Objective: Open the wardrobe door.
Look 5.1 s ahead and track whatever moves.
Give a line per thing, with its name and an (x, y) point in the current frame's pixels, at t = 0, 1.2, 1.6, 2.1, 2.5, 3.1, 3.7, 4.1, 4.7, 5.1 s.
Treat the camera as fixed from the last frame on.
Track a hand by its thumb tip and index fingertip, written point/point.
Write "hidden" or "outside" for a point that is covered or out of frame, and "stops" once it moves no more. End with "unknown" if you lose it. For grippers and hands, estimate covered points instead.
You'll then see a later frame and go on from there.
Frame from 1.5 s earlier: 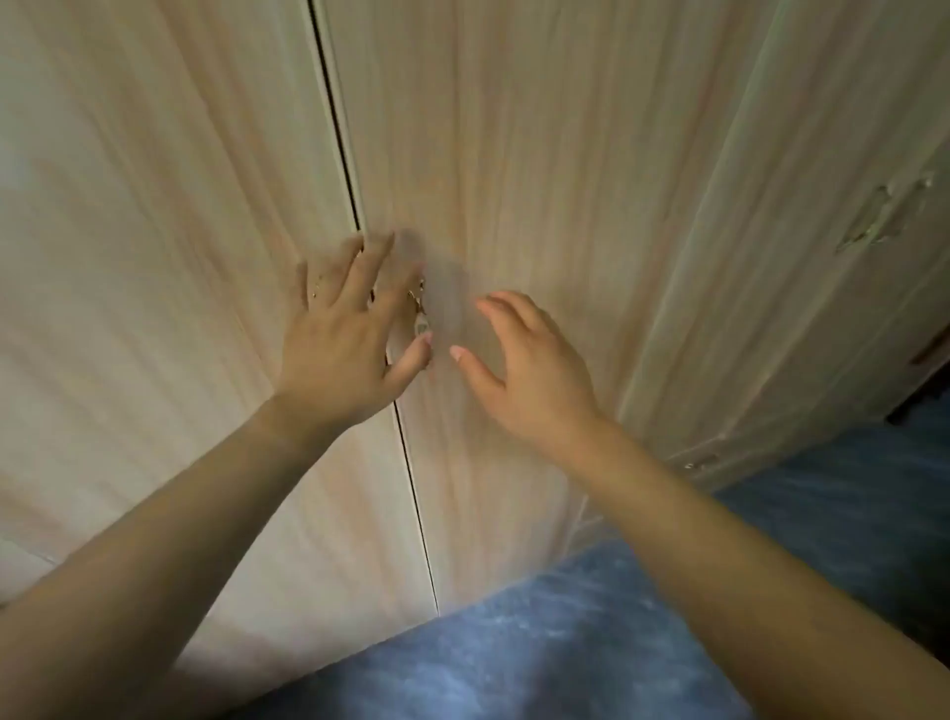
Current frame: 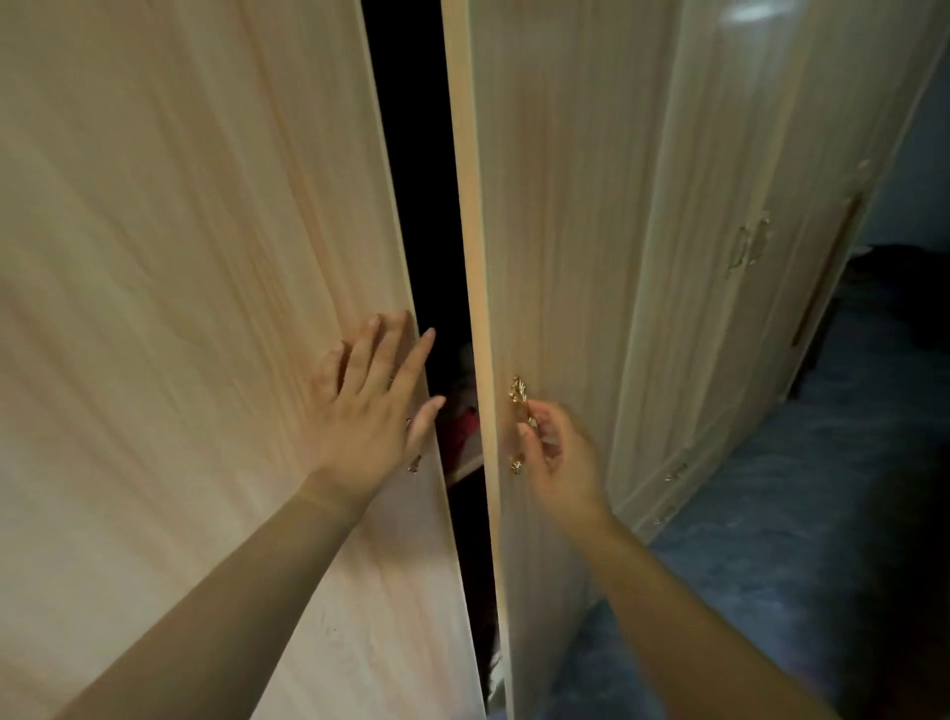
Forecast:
right-hinged wooden wardrobe door: (564, 312) (795, 230) (822, 201) (802, 199) (792, 212) (757, 285) (757, 285) (757, 285) hidden hidden
left-hinged wooden wardrobe door: (223, 327) (223, 327) (223, 327) (223, 327) (223, 327) (223, 327) (223, 327) (223, 327) (236, 361) (272, 378)
left hand: (435, 387)/(418, 324) outside outside outside outside (867, 422)/(820, 369) (526, 406)/(487, 368) (416, 399)/(378, 356) (411, 417)/(385, 388) (432, 449)/(405, 421)
right hand: (522, 425)/(514, 408) (923, 461)/(891, 424) outside outside outside outside/(949, 424) (588, 397)/(568, 361) (452, 329)/(434, 277) (389, 258)/(374, 187) (424, 271)/(406, 195)

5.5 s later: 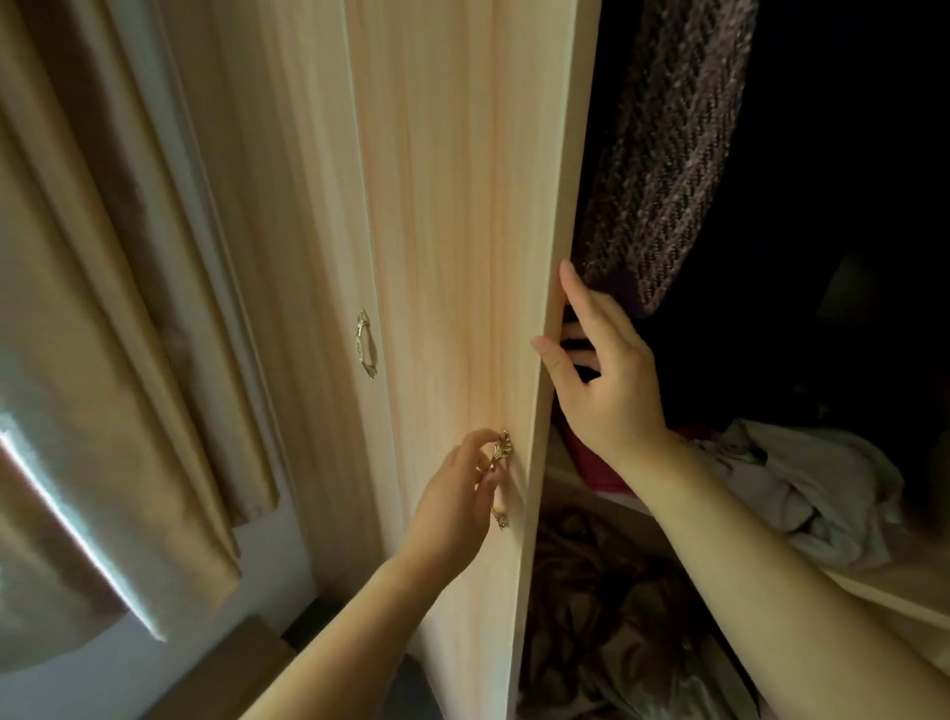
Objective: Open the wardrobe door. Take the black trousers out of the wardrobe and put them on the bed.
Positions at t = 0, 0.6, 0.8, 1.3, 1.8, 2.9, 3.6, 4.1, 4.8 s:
left-hinged wooden wardrobe door: (468, 327) (228, 354) (223, 354) (252, 328) (265, 303) outside stops
left hand: (494, 468)/(502, 433) (276, 511)/(276, 469) (231, 503)/(231, 466) (130, 461)/(85, 406) (96, 436)/(35, 370) (163, 544)/(168, 452) (496, 346)/(500, 285) (577, 63)/outside outside
right hand: (539, 333)/(568, 260) (220, 379)/(241, 287) (177, 378)/(193, 292) (117, 378)/(110, 298) (147, 362)/(138, 288) (229, 493)/(274, 424) (527, 324)/(569, 279) (606, 15)/outside outside

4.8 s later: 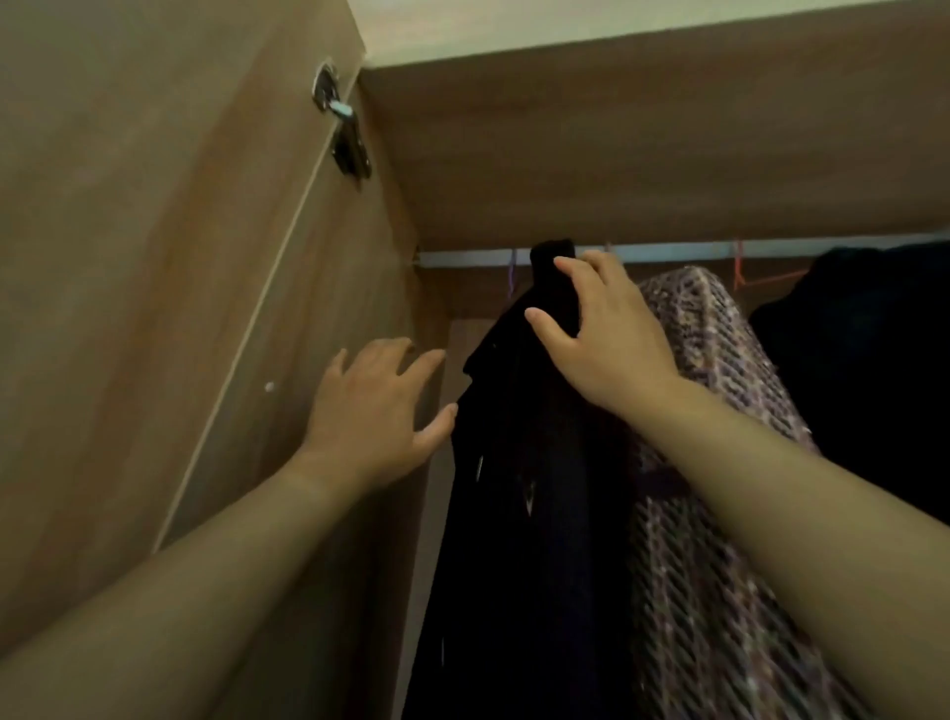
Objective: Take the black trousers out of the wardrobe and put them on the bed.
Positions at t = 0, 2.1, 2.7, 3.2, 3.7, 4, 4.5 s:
black drawstring trousers with purple hanger: (527, 520) (538, 438) (552, 424) (555, 435) (574, 514) (597, 670) outside
right hand: (529, 303)/(557, 248) (582, 310)/(575, 302) (619, 280)/(610, 279) (651, 278)/(641, 278) (691, 356)/(677, 351) (727, 479)/(710, 467) outside

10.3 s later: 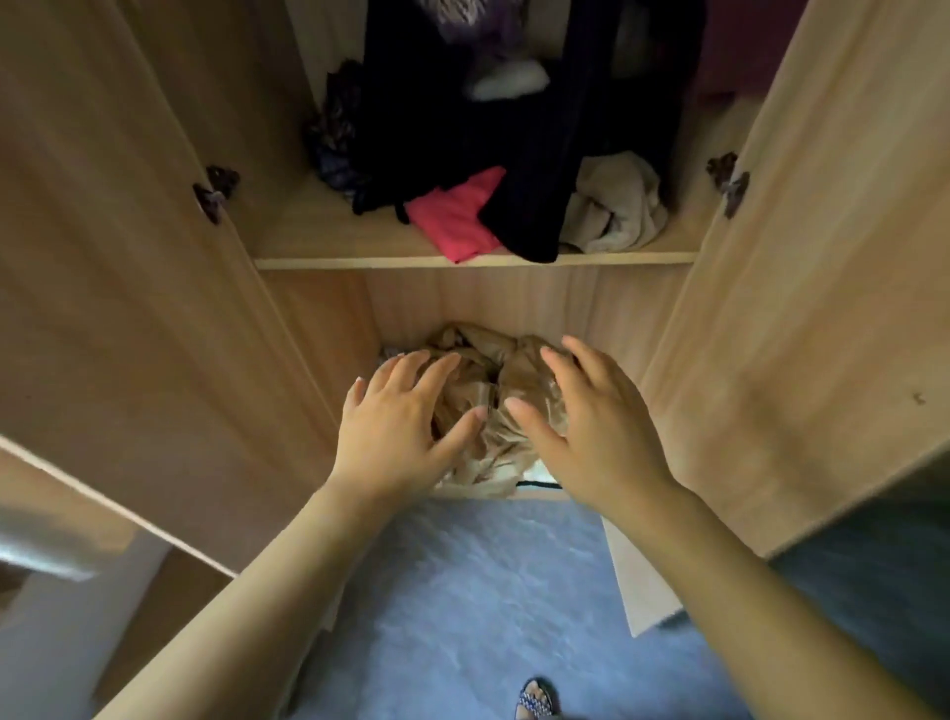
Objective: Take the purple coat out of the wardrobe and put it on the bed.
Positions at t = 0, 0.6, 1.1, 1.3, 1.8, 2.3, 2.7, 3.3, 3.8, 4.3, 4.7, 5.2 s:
purple tweed coat with pink hanger: (475, 22) (475, 22) (475, 22) (475, 22) outside outside outside outside outside outside outside outside
left hand: (481, 407)/(454, 357) outside outside outside outside outside outside outside outside outside outside outside
right hand: (512, 396)/(544, 354) outside outside outside outside outside outside outside outside outside outside outside

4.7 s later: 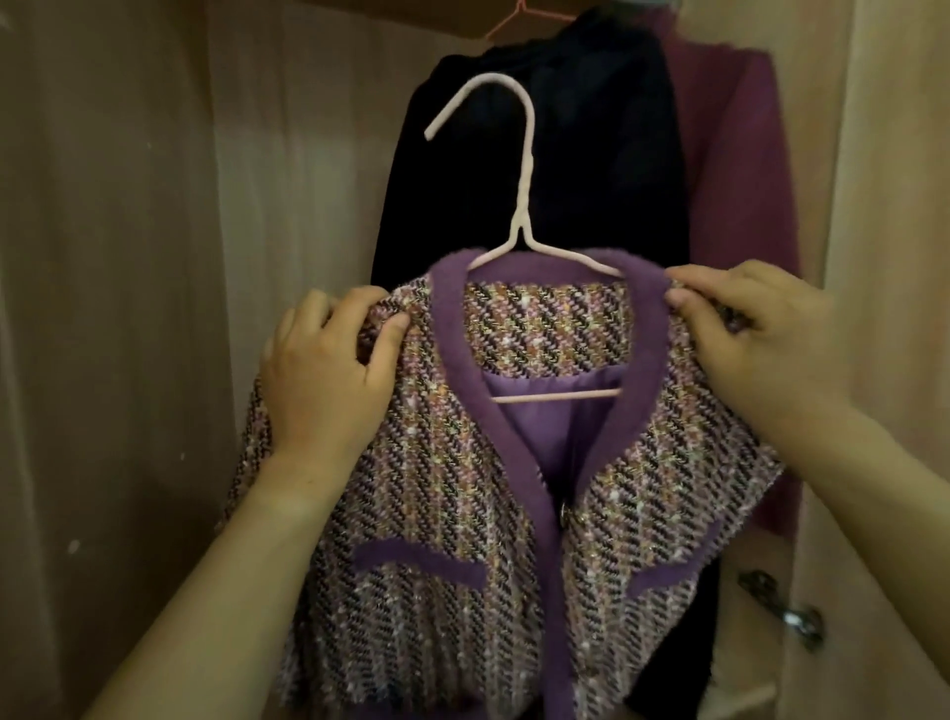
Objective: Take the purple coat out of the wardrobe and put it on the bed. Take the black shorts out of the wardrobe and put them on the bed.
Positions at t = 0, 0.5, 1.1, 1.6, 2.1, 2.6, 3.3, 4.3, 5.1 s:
purple tweed coat with pink hanger: (534, 490) outside hidden hidden hidden hidden hidden hidden hidden
left hand: (396, 312)/(378, 294) (601, 344)/(518, 283) unknown
right hand: (676, 280)/(670, 263) outside unknown

